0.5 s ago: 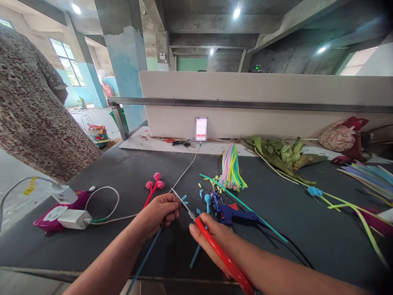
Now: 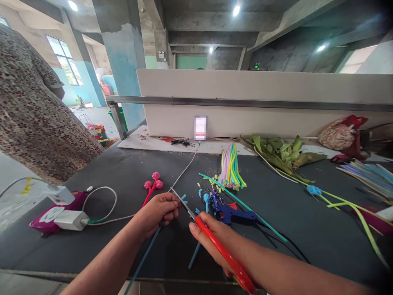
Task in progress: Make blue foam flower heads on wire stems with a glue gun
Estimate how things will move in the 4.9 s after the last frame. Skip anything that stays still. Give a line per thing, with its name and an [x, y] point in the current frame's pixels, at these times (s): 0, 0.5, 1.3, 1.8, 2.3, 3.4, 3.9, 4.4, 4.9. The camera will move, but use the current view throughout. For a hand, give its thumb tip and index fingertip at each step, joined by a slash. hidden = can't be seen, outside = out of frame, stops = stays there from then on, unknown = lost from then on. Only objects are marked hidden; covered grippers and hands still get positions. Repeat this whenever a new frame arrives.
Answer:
blue pipe cleaner: [150, 244] [148, 248] [144, 250] [148, 246] [148, 246] [141, 253] [144, 246] stops
right hand: [188, 226]/[199, 234] [195, 216]/[198, 233] [194, 217]/[195, 234] [192, 226]/[193, 233] unknown

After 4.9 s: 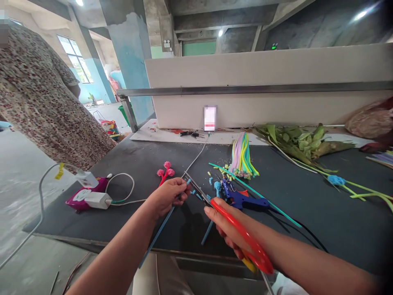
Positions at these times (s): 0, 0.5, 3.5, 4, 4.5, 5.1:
blue pipe cleaner: [163, 224] [162, 224] [168, 216] [170, 212] [167, 213] [169, 210]

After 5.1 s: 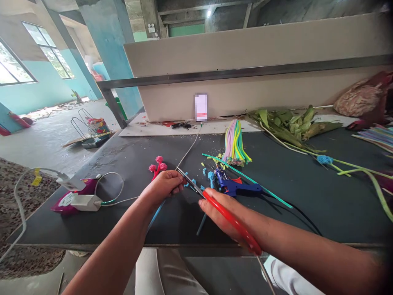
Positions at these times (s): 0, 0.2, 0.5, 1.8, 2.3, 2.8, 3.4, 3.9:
red and yellow handled scissors: [220, 210] [220, 208] [226, 207] [220, 217] [222, 207] [228, 205] [217, 213] [213, 214]
blue pipe cleaner: [162, 205] [164, 204] [164, 205] [164, 203] [166, 195] [167, 191] [164, 198] [164, 198]
left hand: [186, 178]/[186, 184] [188, 178]/[186, 183] [184, 174]/[185, 181] [187, 180]/[185, 183] [191, 177]/[190, 180] [191, 172]/[189, 176] [185, 174]/[185, 179] [187, 175]/[185, 180]
right hand: [202, 201]/[209, 207] [204, 203]/[210, 208] [206, 199]/[211, 205] [203, 212]/[207, 209] [207, 199]/[211, 203] [208, 195]/[212, 203] [205, 204]/[206, 203] [203, 205]/[203, 202]

